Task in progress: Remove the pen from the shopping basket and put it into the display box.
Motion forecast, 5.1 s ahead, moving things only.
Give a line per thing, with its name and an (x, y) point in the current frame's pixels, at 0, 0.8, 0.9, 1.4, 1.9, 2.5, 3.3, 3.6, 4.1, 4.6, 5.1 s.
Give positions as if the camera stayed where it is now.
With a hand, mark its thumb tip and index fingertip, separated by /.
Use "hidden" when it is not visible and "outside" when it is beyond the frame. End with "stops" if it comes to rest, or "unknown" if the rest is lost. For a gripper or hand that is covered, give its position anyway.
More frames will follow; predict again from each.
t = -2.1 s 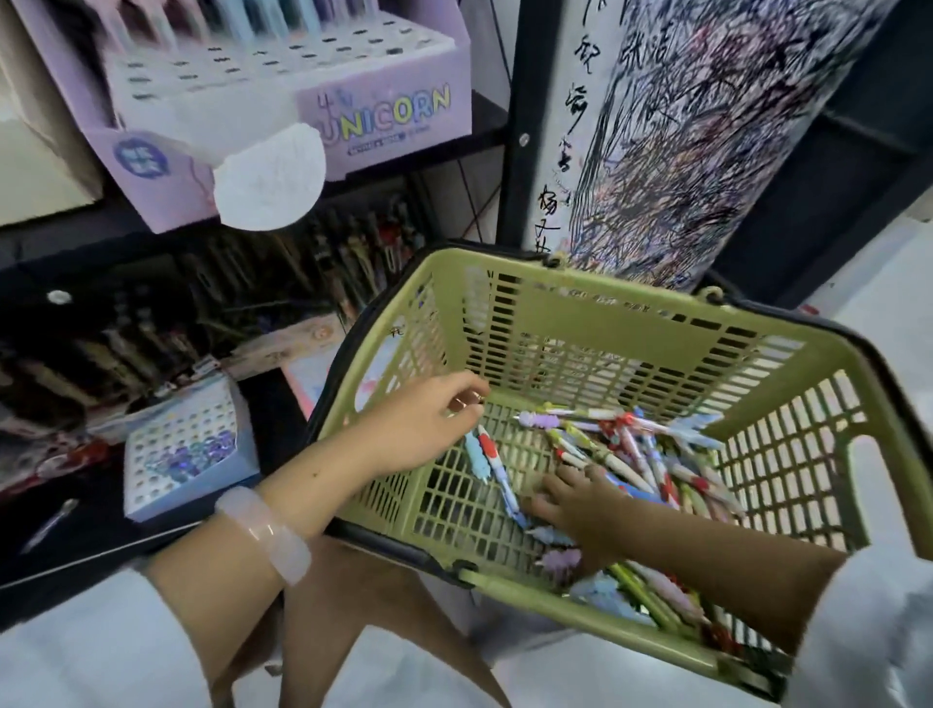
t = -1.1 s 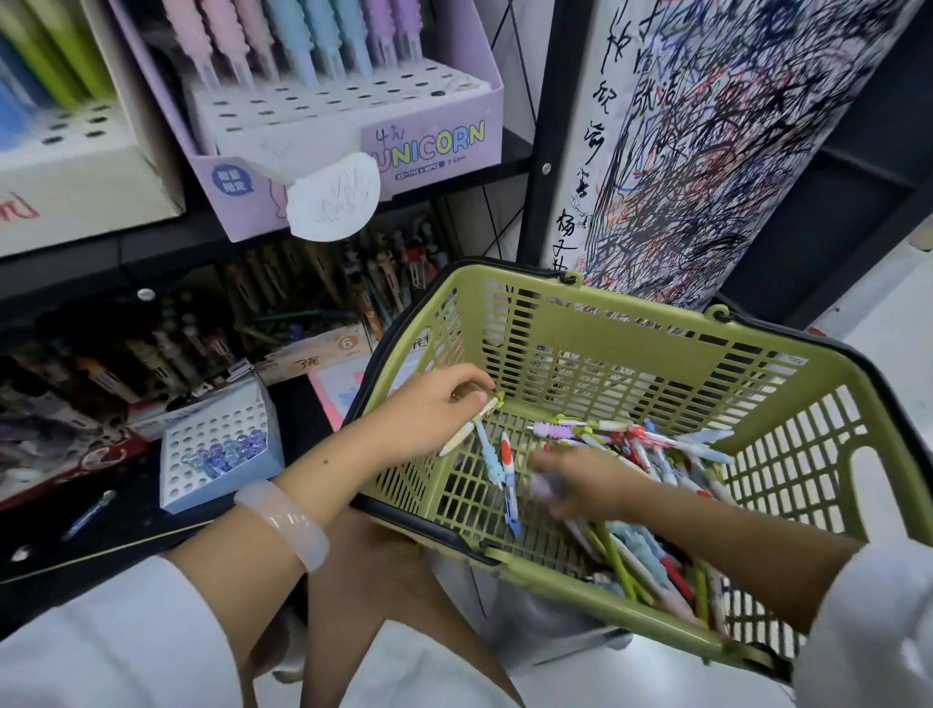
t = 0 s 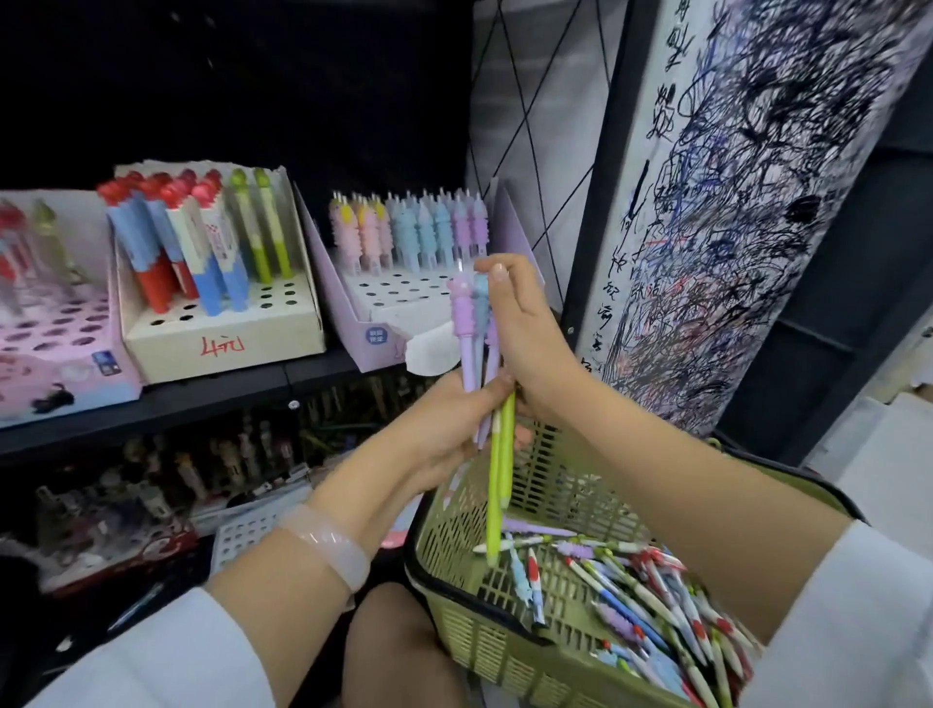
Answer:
green ball-top pen: (506, 445) (283, 214) (288, 196) (259, 230) (272, 219) stops
green ball-top pen: (494, 489) (149, 388) (125, 375) (80, 335) (132, 330) (248, 167) (249, 228) stops
purple unicorn pen: (493, 365) (111, 250) (73, 242) (30, 198) (86, 190) (150, 208) (149, 213) (172, 230) (386, 187) (502, 191) (474, 232)
blue unicorn pen: (481, 324) (86, 241) (34, 223) outside (46, 172) (119, 192) (118, 199) (143, 221) (247, 211) (387, 199) (395, 196)
purple unicorn pen: (465, 328) (66, 246) (34, 236) outside (19, 190) (90, 207) (87, 211) (110, 232) (216, 214) (354, 189) (364, 190)
left hand: (513, 371)/(529, 388) (150, 295)/(175, 299) (122, 288)/(153, 287) (78, 256)/(112, 260) (134, 248)/(154, 250) (169, 264)/(198, 266) (166, 264)/(195, 269) (186, 275)/(219, 287) (252, 257)/(268, 276) (374, 229)/(394, 240) (385, 230)/(404, 239)
right hand: (492, 267)/(472, 267) (298, 167)/(293, 186) (293, 158)/(298, 175) (246, 221)/(254, 232) (136, 242)/(128, 261) (272, 120)/(268, 140) (172, 167)/(171, 182) (178, 203)/(169, 203) (398, 149)/(401, 146) (507, 165)/(508, 165) (471, 218)/(473, 214)

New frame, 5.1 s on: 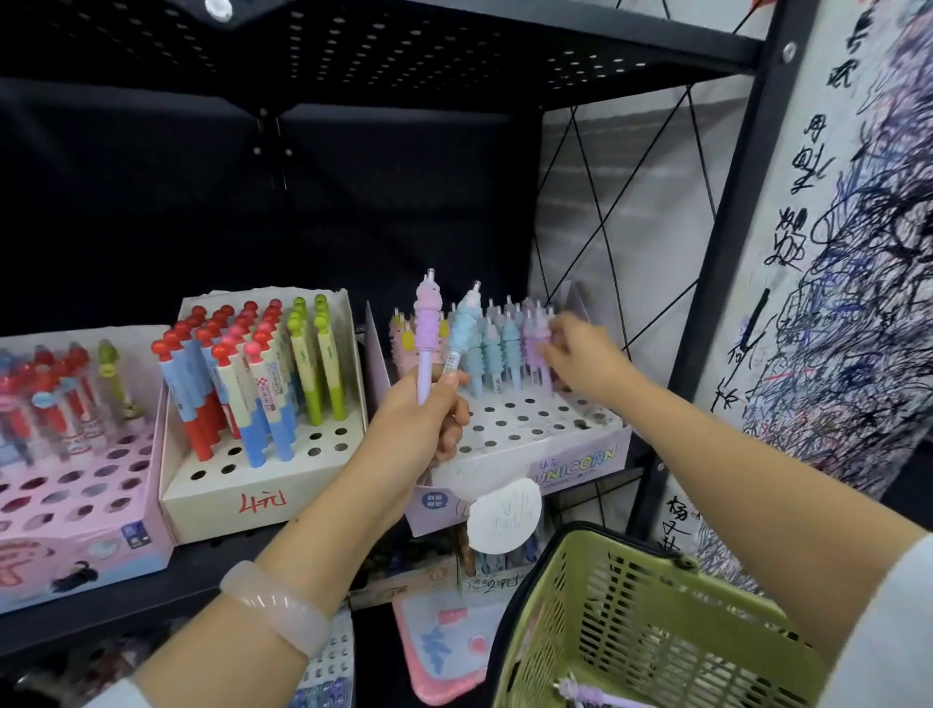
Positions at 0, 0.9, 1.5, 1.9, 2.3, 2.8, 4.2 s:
blue unicorn pen: (461, 336) (498, 321) (486, 356) (483, 370) stops
purple unicorn pen: (427, 334) (351, 358) (364, 349) (367, 351) (455, 314) (581, 324) (585, 382)
left hand: (448, 370)/(469, 381) (351, 383)/(358, 414) (362, 390)/(375, 403) (365, 390)/(379, 400) (361, 406)/(375, 375) (480, 398)/(485, 357) (642, 649)/(657, 624)
right hand: (541, 336)/(542, 328) (496, 312)/(504, 312) (484, 341)/(492, 331) (418, 308)/(409, 321) (462, 264)/(459, 276) (584, 293)/(588, 293) (695, 648)/(676, 631)

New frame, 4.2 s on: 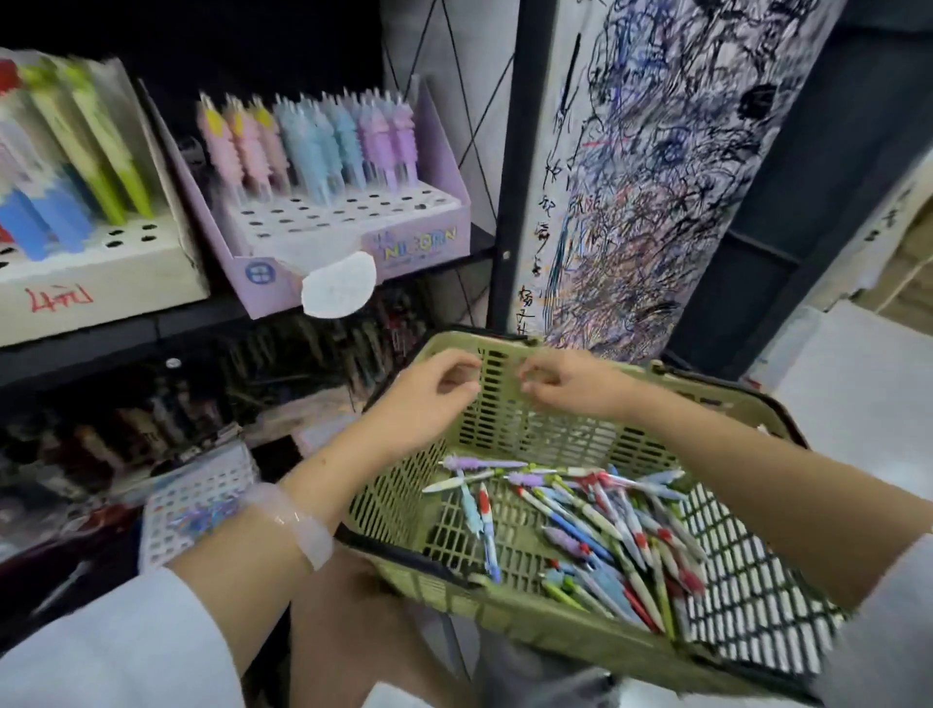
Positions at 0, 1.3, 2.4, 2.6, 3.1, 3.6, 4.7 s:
purple unicorn pen: (569, 542) hidden (295, 300) (104, 261) (162, 126) (383, 89) (387, 134)
green and white eraser pen: hidden hidden (315, 199) (151, 168) (62, 139) (165, 88) (102, 135)
green and white eraser pen: hidden hidden (308, 263) (156, 228) (57, 183) (140, 101) (33, 122)
red and white eraser pen: hidden hidden (268, 211) (83, 164) outside (101, 78) outside
blue and white pen with red top: hidden hidden (293, 192) (100, 142) (8, 120) (108, 63) outside
left hand: (475, 383)/(489, 365) (485, 439)/(497, 433) (360, 304)/(340, 301) (229, 255)/(218, 265) (122, 225)/(91, 233) (193, 162)/(177, 169) (95, 168)/(99, 177)
right hand: (524, 385)/(514, 380) (563, 527)/(545, 493) (265, 184)/(283, 178) (155, 149)/(160, 194) (237, 62)/(221, 97) (399, 50)/(406, 69) (86, 37)/(47, 36)

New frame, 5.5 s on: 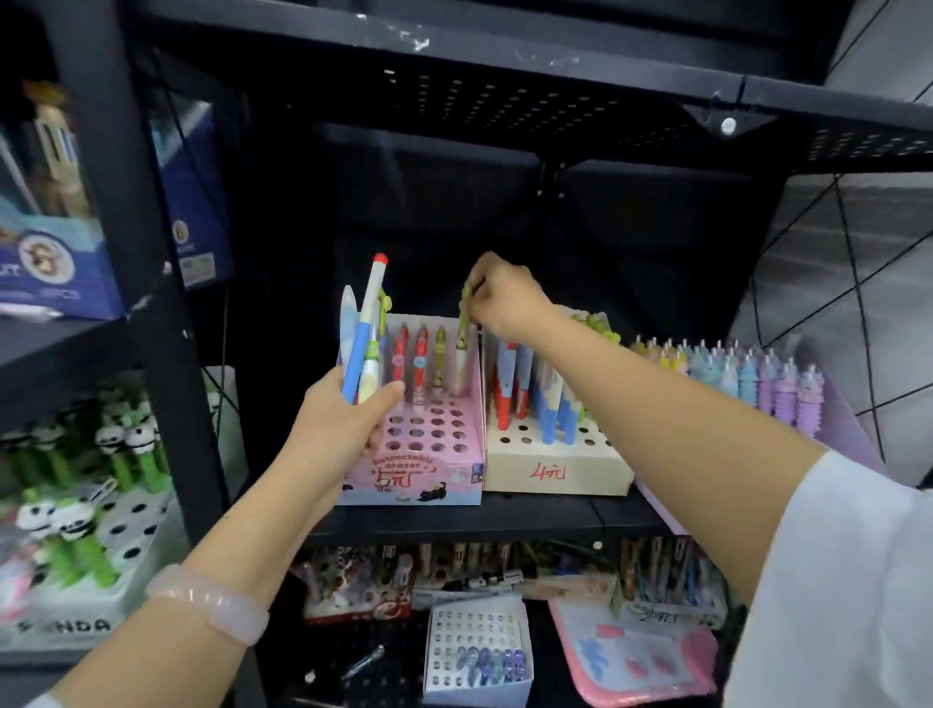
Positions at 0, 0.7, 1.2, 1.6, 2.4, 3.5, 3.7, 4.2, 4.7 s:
green and white eraser pen: (462, 336) (458, 359) stops
green and white eraser pen: (373, 353) (384, 355) (410, 324) (448, 344) hidden hidden hidden hidden hidden
red and white eraser pen: (348, 333) (357, 341) (377, 338) (363, 339) (342, 358) (405, 358) (404, 355) (398, 375) (399, 377)
blue and white pen with red top: (366, 327) (378, 333) (392, 329) (350, 320) (314, 321) (304, 341) (301, 346) (322, 344) (356, 339)
left hand: (397, 377)/(383, 382) (406, 378)/(393, 386) (405, 357)/(398, 396) (363, 350)/(388, 380) (343, 345)/(365, 342) (299, 374)/(317, 400) (302, 388)/(320, 396) (317, 387)/(332, 390) (346, 384)/(363, 390)
right hand: (466, 302)/(469, 291) (461, 313)/(459, 302) (424, 283)/(409, 288) (450, 307)/(457, 304) (409, 334)/(410, 351) (401, 323)/(404, 316) (401, 318)/(402, 312) (392, 359)/(402, 356) (367, 301)/(361, 307)

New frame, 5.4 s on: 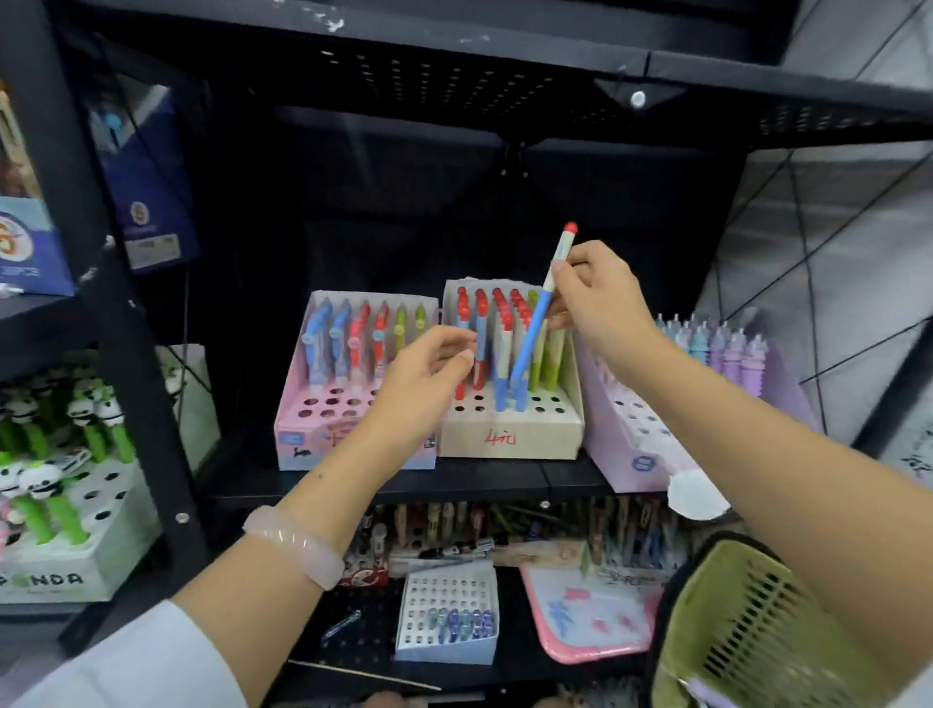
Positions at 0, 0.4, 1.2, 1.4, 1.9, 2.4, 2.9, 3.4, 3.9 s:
blue and white pen with red top: (542, 304) (617, 338) (544, 365) stops
left hand: (466, 345)/(482, 331) (575, 381)/(585, 365) (489, 377)/(500, 364) (501, 388)/(515, 379) (750, 606)/(764, 601) (762, 660)/(766, 657) (761, 660)/(770, 658) stops
right hand: (555, 259)/(552, 271) (629, 304)/(639, 311) (539, 356)/(543, 355) (543, 360)/(548, 350) (781, 614)/(766, 616) outside outside/(746, 699) outside outside

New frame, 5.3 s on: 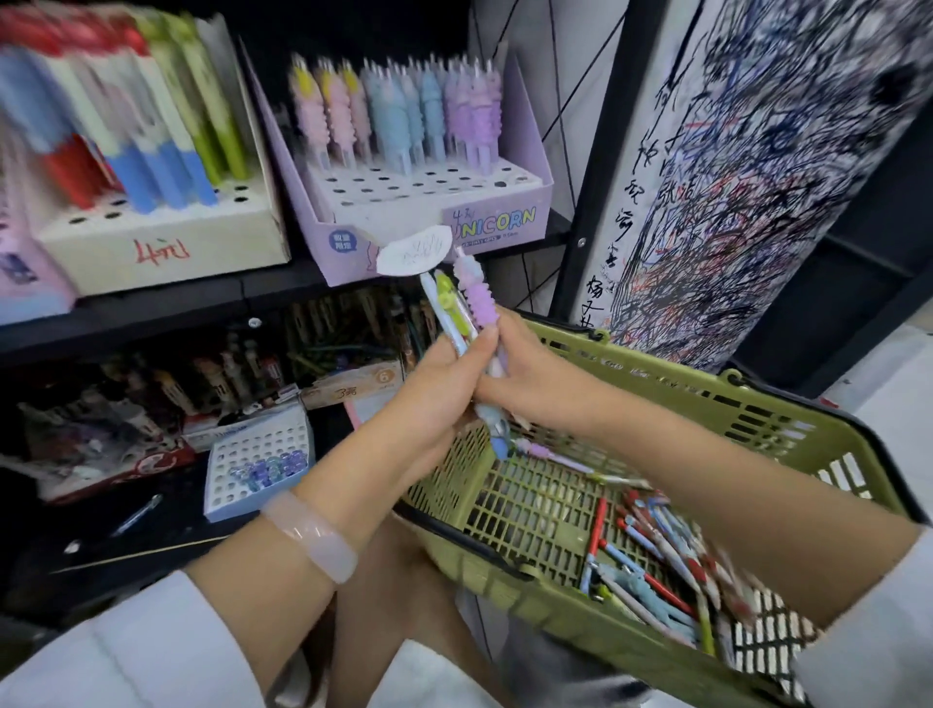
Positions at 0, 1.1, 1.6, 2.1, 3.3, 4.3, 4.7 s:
purple unicorn pen: (480, 304) (508, 33) (506, 50) (482, 90) (387, 66) stops
green and white eraser pen: (456, 309) (349, 193) (353, 174) (318, 182) outside outside outside
blue unicorn pen: (452, 333) (292, 153) (293, 136) (253, 138) outside outside outside
blue, white and red eraser pen: (490, 409) (295, 191) (305, 162) (260, 165) outside outside outside
left hand: (491, 326)/(511, 317) (351, 147)/(365, 175) (353, 133)/(373, 158) (311, 130)/(334, 155) outside outside outside
right hand: (457, 371)/(443, 316) outside/(537, 17) (516, 29)/(524, 39) (498, 46)/(507, 46) outside outside outside

